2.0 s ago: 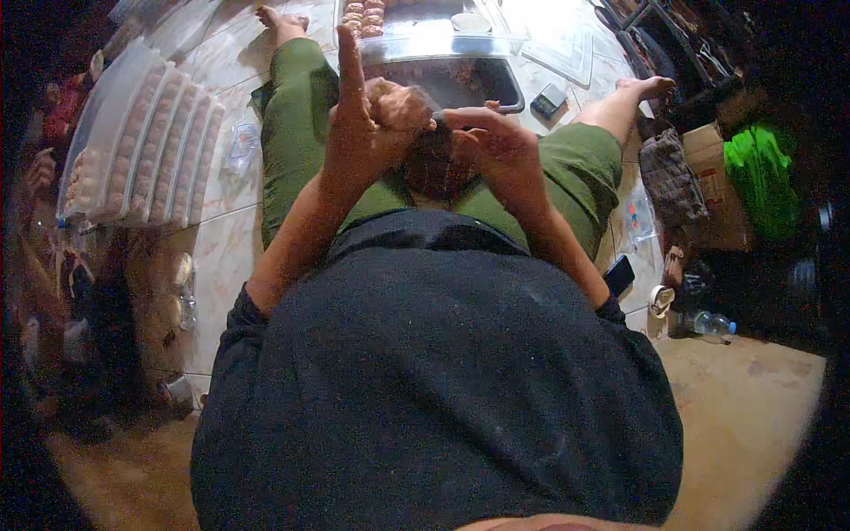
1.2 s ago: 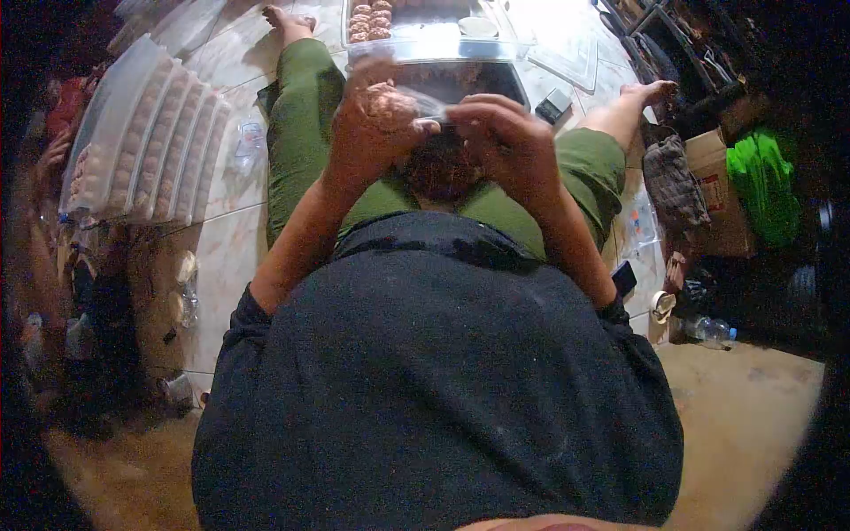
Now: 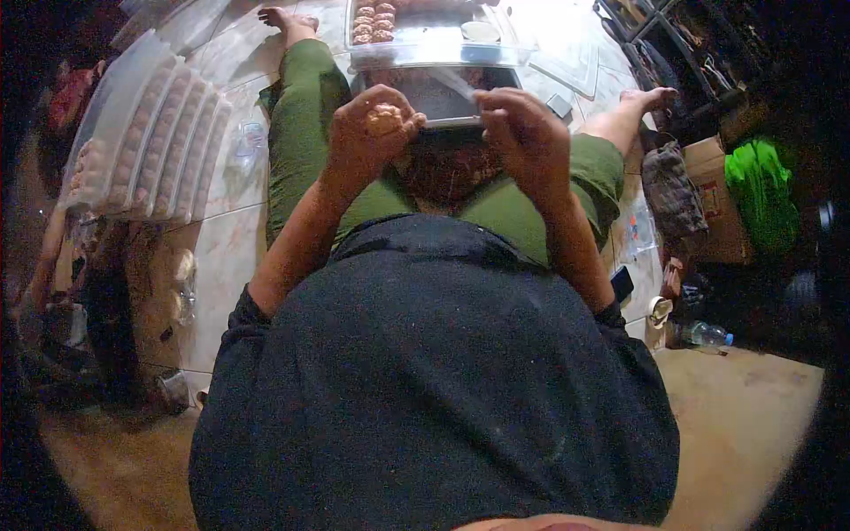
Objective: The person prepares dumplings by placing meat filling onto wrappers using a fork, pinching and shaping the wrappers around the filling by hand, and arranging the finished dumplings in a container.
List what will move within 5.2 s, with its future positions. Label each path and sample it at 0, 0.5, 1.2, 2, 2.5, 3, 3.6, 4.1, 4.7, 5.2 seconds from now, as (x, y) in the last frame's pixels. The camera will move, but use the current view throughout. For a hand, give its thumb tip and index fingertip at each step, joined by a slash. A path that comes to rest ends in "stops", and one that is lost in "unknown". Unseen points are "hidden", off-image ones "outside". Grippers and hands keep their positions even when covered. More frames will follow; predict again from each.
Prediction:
open-topped meat dumpling: (384, 121) (402, 106) (392, 78) (377, 75) (478, 3) stops
metal fork: (462, 88) (437, 102) (431, 80) (444, 92) (451, 98) stops
round dumpling wrapper: hidden hidden hidden hidden hidden hidden hidden (496, 13) (438, 61) (419, 90)
left hand: (427, 123)/(408, 109) (427, 108)/(375, 50) (422, 86)/(405, 59) (393, 110)/(349, 47) (338, 71)/(334, 59) (345, 70)/(339, 61) (348, 73)/(342, 68) (345, 76)/(341, 68) (430, 61)/(431, 52) (410, 92)/(416, 84)
right hand: (491, 110)/(485, 92) (458, 121)/(451, 107) (453, 82)/(447, 70) (375, 81)/(370, 50) (473, 7)/outside (487, 12)/outside (491, 20)/(496, 18) (491, 28)/(492, 27) (446, 31)/(443, 27) (478, 14)/outside

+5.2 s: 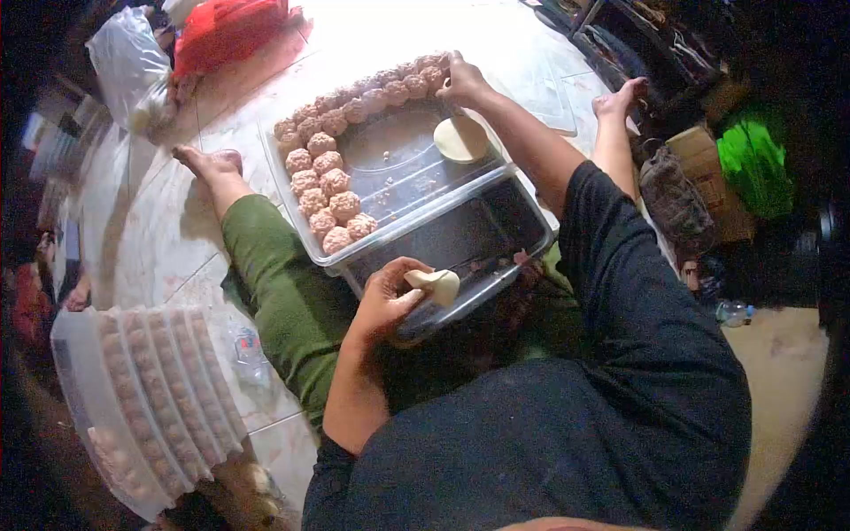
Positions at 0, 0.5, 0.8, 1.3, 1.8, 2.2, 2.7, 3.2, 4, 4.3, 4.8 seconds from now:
metal fork: (481, 265) (481, 265) (481, 265) (481, 265) (481, 265) (469, 255) (453, 242) (434, 226) (470, 231) (480, 223) (525, 238)
round dumpling wrapper: (436, 284) (434, 282) (436, 281) (436, 283) (338, 289) (316, 293) (306, 286) (345, 283) (449, 306) stops
left hand: (426, 292)/(427, 276) (425, 288)/(425, 273) (430, 285)/(429, 272) (424, 288)/(423, 274) (350, 281)/(330, 286) (322, 281)/(307, 281) (289, 285)/(285, 280) (334, 277)/(334, 256) (443, 308)/(436, 303) (438, 303)/(434, 300) (436, 313)/(436, 303)
right hand: (436, 92)/(441, 62) (430, 88)/(442, 75) (435, 85)/(443, 65) (451, 74)/(456, 53) (460, 270)/(452, 260) (454, 284)/(452, 280) (457, 232)/(453, 231) (446, 237)/(434, 228) (461, 238)/(463, 235) (475, 223)/(475, 216) (545, 235)/(543, 227)

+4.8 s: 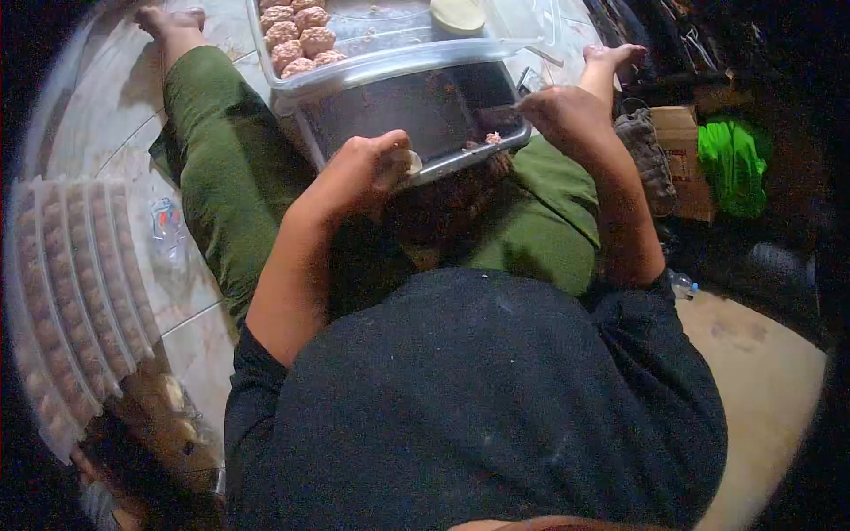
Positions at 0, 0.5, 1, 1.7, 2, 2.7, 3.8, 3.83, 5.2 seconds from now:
metal fork: (515, 109) (444, 116) (447, 107) (450, 97) (446, 115) (512, 101) (460, 152) (462, 157) (474, 172)
round dumpling wrapper: (410, 163) (311, 109) (266, 96) (362, 127) (349, 140) (374, 148) (398, 146) (392, 146) (404, 166)
lump of pink meat filling: hidden hidden hidden (422, 99) (409, 110) (463, 88) (402, 123) (388, 123) (403, 148)
left hand: (399, 168)/(402, 156) (289, 95)/(306, 66) (215, 100)/(247, 62) (353, 111)/(361, 97) (330, 120)/(347, 107) (330, 129)/(369, 114) (322, 113)/(392, 87) (315, 114)/(381, 87) (297, 136)/(402, 107)
right hand: (534, 114)/(531, 110) (453, 119)/(467, 121) (459, 80)/(452, 74) (461, 105)/(456, 102) (467, 128)/(448, 116) (521, 123)/(504, 103) (472, 170)/(449, 143) (478, 168)/(454, 141) (488, 178)/(475, 162)

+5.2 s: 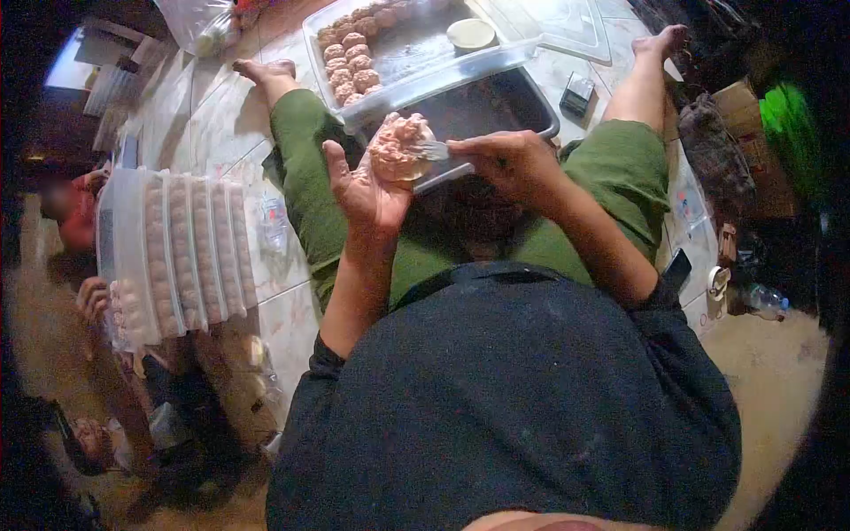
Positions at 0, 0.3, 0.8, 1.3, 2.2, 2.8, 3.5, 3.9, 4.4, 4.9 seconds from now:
metal fork: (444, 149) (449, 136) (436, 164) (448, 143) hidden hidden hidden (443, 129) (440, 117) hidden
round dumpling wrapper: (401, 154) (411, 150) (396, 155) (406, 155) (440, 157) (375, 133) (381, 146) (372, 134) (390, 158) (384, 157)
lump of pink meat filling: (398, 142) (405, 143) (393, 149) (402, 153) (440, 153) (375, 128) (378, 143) (368, 131) (380, 162) hidden
left hand: (322, 140)/(398, 116) (396, 139)/(406, 111) (313, 145)/(388, 119) (310, 155)/(395, 123) (412, 154)/(397, 126) (401, 124)/(352, 68) (434, 142)/(370, 95) (408, 130)/(331, 101) (438, 160)/(347, 83) (443, 145)/(367, 96)
right hand: (474, 157)/(458, 145) (482, 149)/(463, 135) (467, 170)/(455, 162) (473, 156)/(458, 144) (460, 131)/(458, 137) (496, 116)/(464, 120) (434, 170)/(427, 159) (436, 153)/(415, 137) (436, 150)/(431, 140) (424, 174)/(414, 165)

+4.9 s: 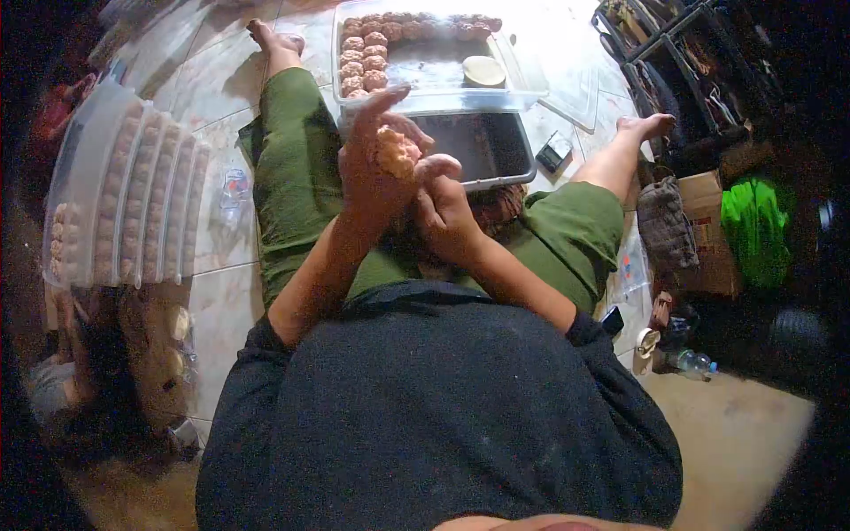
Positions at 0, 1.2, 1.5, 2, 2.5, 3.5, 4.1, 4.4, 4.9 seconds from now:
metal fork: hidden (426, 151) (439, 156) (467, 109) (521, 184) (440, 173) (514, 181) (535, 155) (456, 161)
round dumpling wrapper: (396, 153) (384, 151) (396, 154) (387, 153) (395, 154) (405, 170) (392, 155) (393, 165) (407, 175)
left hand: (451, 159)/(404, 91) (420, 152)/(412, 149) (414, 144)/(402, 143) (418, 166)/(398, 136) (422, 165)/(379, 98) (422, 162)/(411, 155) (419, 155)/(351, 91) (434, 171)/(421, 148) (432, 177)/(424, 165)
right hand: (420, 181)/(411, 170) (450, 164)/(444, 146) (468, 165)/(459, 153) (482, 135)/(469, 121) (543, 195)/(530, 184) (470, 192)/(455, 175) (530, 185)/(521, 177) (547, 167)/(546, 159) (488, 173)/(475, 154)

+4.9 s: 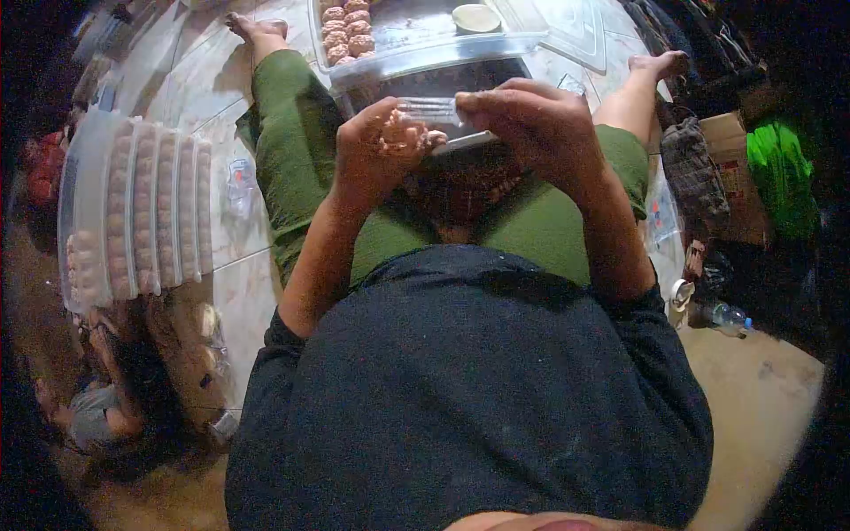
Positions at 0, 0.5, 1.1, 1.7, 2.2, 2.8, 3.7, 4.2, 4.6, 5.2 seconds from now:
metal fork: (449, 109) (439, 115) (428, 123) (461, 79) (541, 136) (436, 131) (443, 155) (414, 137) (443, 109) (418, 135)
round dumpling wrapper: (400, 133) (411, 124) (385, 121) (402, 125) (393, 125) (404, 127) (412, 131) (388, 121) (381, 120) (392, 127)
left hand: (428, 131)/(417, 119) (433, 126)/(354, 57) (419, 128)/(404, 114) (428, 134)/(410, 100) (423, 124)/(400, 76) (437, 130)/(424, 123) (426, 117)/(372, 56) (414, 126)/(403, 116) (421, 130)/(368, 68) (421, 133)/(407, 120)
right hand: (488, 118)/(469, 98) (494, 135)/(479, 117) (456, 137)/(443, 117) (487, 105)/(479, 86) (556, 141)/(547, 127) (477, 151)/(456, 128) (467, 182)/(453, 154) (456, 153)/(437, 137) (475, 134)/(463, 113) (456, 153)/(435, 138)

